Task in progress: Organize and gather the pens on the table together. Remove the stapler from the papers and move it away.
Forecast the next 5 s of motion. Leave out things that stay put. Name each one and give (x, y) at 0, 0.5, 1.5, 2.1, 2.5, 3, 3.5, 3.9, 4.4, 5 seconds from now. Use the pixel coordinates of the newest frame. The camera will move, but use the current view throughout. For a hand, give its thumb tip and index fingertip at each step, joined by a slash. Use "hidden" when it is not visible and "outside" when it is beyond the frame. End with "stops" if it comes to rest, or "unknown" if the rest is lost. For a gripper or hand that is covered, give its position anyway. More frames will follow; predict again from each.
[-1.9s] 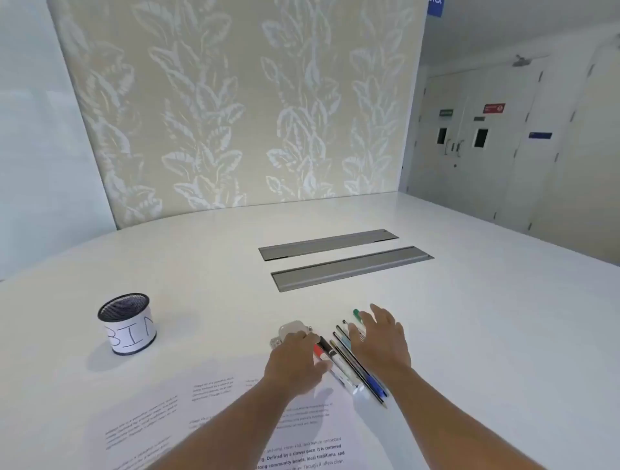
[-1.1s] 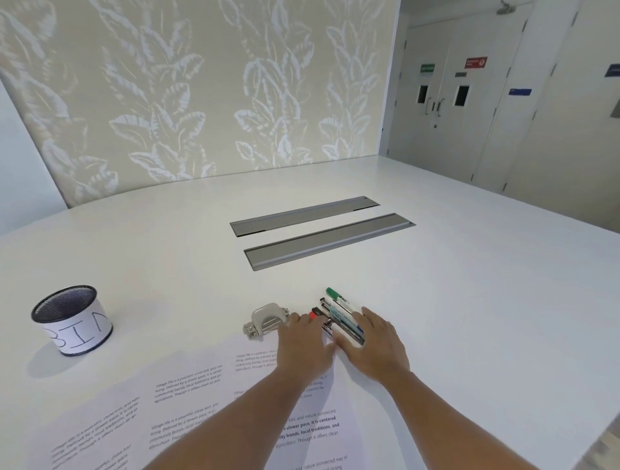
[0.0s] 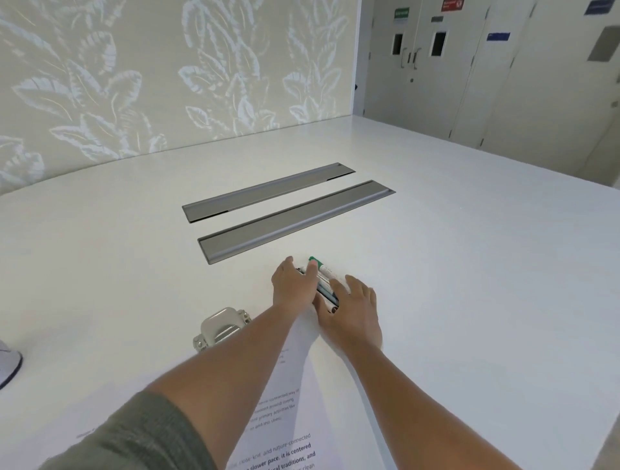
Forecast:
bunch of pens and markers: (325, 283) (330, 261) (331, 248) (329, 248) (330, 249) (321, 250) (330, 257) stops
grey metal hole punch (stapler): (221, 329) (221, 329) (221, 329) (221, 329) (221, 329) (221, 329) (221, 329) (221, 329) (218, 320) (193, 284)
left hand: (311, 259)/(290, 257) (323, 246)/(313, 240) (308, 229)/(310, 228) (307, 234)/(305, 229) (306, 234)/(301, 229) (284, 231)/(281, 224) (230, 268)/(227, 282) (217, 312)/(200, 333) (213, 310)/(205, 317) (182, 273)/(180, 280)
right hand: (319, 295)/(330, 279) (333, 275)/(331, 255) (337, 247)/(339, 242) (336, 250)/(340, 241) (335, 250)/(340, 241) (326, 251)/(335, 244) (259, 293)/(261, 286) (234, 327)/(241, 320) (236, 316)/(237, 307) (208, 282)/(206, 270)

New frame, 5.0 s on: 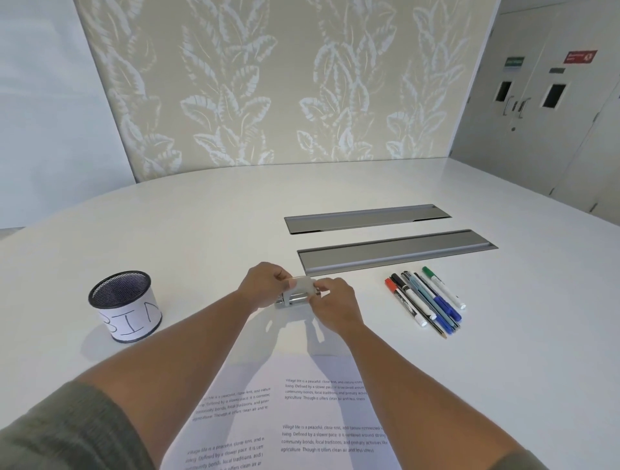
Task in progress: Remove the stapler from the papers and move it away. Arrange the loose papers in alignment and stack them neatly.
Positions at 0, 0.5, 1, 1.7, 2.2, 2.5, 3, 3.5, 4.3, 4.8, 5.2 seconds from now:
grey metal hole punch (stapler): (298, 293) (279, 277) (279, 280) stops
printed white paper sheets: (295, 417) (295, 417) (295, 417) (295, 417) (312, 425) (313, 419) (269, 411) (278, 435) (269, 443) (288, 444) (291, 441)
left hand: (294, 281)/(290, 286) (274, 265)/(273, 272) (273, 269)/(271, 267) (305, 367)/(286, 326) (307, 406)/(291, 356) (299, 365)/(276, 370) (234, 327)/(227, 350) (224, 408)/(218, 372) (205, 401)/(214, 382) (213, 415)/(207, 365) (214, 421)/(205, 377)
right hand: (314, 295)/(312, 283) (292, 279)/(293, 279) (294, 285)/(295, 280) (330, 334)/(333, 333) (335, 398)/(373, 367) (347, 385)/(359, 358) (332, 376)/(334, 362) (333, 379)/(328, 378) (296, 415)/(288, 397) (329, 393)/(313, 388) (331, 394)/(322, 385)

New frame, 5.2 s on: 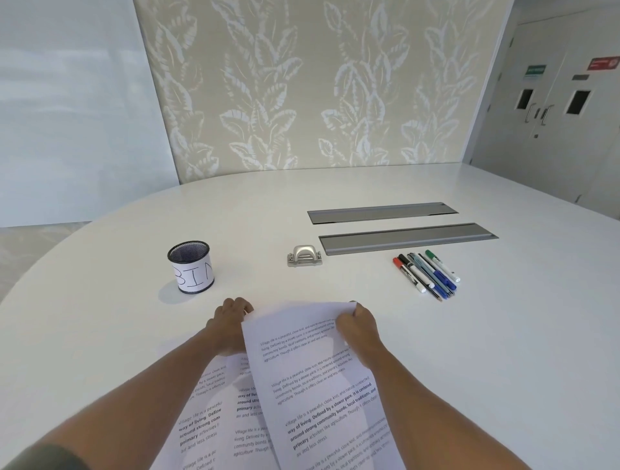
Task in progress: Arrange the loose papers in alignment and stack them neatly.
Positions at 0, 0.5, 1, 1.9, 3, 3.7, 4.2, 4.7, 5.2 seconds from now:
printed white paper sheets: (312, 390) (293, 375) (286, 371) (269, 372) (287, 294) (295, 263) (292, 261) (302, 253) (320, 236)
left hand: (258, 345)/(250, 316) (257, 303)/(255, 306) (214, 315)/(194, 308) (209, 323)/(205, 322) (268, 258)/(259, 249) (276, 250)/(271, 238) (272, 259)/(268, 250) (262, 276)/(261, 274) (267, 265)/(261, 258)
right hand: (345, 324)/(338, 322) (327, 309)/(336, 312) (320, 303)/(320, 301) (302, 307)/(303, 305) (319, 252)/(329, 243) (325, 248)/(337, 235) (325, 268)/(330, 250) (336, 280)/(332, 266) (329, 276)/(336, 264)

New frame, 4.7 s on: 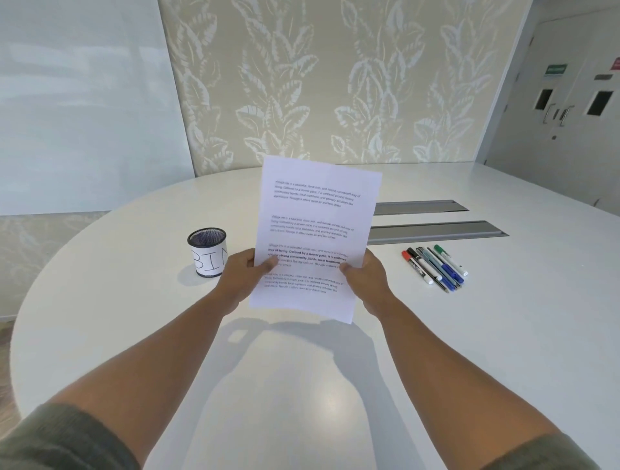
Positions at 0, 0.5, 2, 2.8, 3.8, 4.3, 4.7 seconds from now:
printed white paper sheets: (315, 239) (332, 223) (303, 264) (300, 258) (289, 278) (316, 276) (340, 283)
left hand: (276, 259)/(275, 258) (282, 249)/(276, 243) (257, 274)/(255, 269) (244, 272)/(237, 264) (260, 235)/(257, 245) (280, 248)/(282, 261) (299, 268)/(301, 267)
right hand: (346, 266)/(343, 253) (340, 262)/(346, 251) (361, 290)/(362, 286) (360, 283)/(357, 275) (353, 255)/(359, 253) (349, 275)/(349, 268) (372, 283)/(372, 277)

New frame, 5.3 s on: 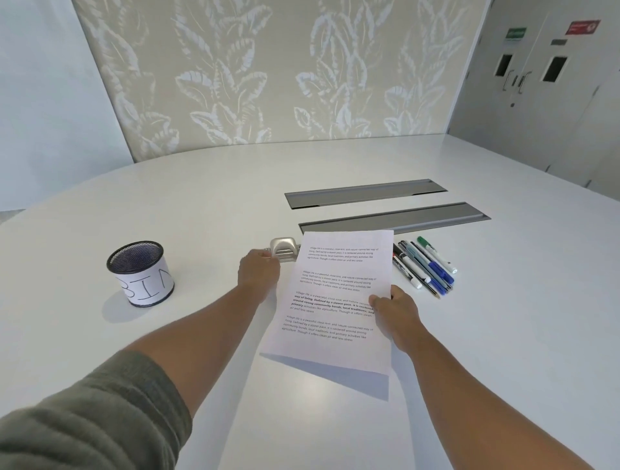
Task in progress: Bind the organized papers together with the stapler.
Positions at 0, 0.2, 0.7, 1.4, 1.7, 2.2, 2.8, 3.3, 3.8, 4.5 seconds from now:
grey metal hole punch (stapler): (284, 250) (286, 247) (290, 250) (254, 292) (238, 312) (227, 328) (228, 334) (232, 351) (236, 361) (233, 358)
printed white paper sheets: (335, 298) (334, 296) (333, 291) (330, 294) (328, 302) (313, 314) (301, 326) (304, 344) (303, 355) (293, 357)
left hand: (274, 256)/(273, 255) (280, 243)/(271, 229) (281, 243)/(278, 238) (247, 277)/(246, 280) (236, 288)/(233, 290) (221, 314)/(222, 314) (228, 314)/(226, 319) (228, 333)/(229, 338) (226, 342)/(230, 346) (229, 333)/(224, 342)
right hand: (374, 298)/(372, 290) (372, 295)/(370, 288) (371, 291)/(369, 283) (371, 295)/(369, 288) (369, 302)/(366, 294) (353, 310)/(350, 302) (339, 317)/(336, 308) (338, 323)/(338, 315) (337, 326)/(340, 314) (358, 322)/(354, 332)

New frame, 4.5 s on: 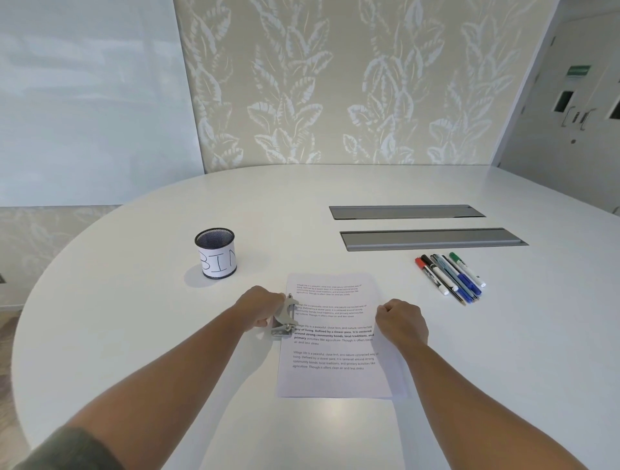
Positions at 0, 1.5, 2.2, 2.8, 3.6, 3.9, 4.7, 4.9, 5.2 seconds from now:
printed white paper sheets: (332, 332) (332, 332) (332, 332) (332, 332) (332, 332) (332, 332) (338, 336) (346, 341) (356, 342)
left hand: (280, 302)/(276, 308) (279, 308)/(283, 308) (286, 309)/(273, 301) (286, 312)/(271, 306) (287, 303)/(273, 311) (273, 293)/(266, 314) (295, 354)/(291, 354) (311, 356)/(310, 357) (319, 341)/(319, 347)
right hand: (386, 311)/(382, 319) (335, 323)/(334, 311) (335, 324)/(334, 312) (334, 324)/(333, 313) (334, 324)/(333, 312) (339, 321)/(339, 308) (351, 328)/(352, 318) (360, 332)/(360, 326) (371, 334)/(371, 327)

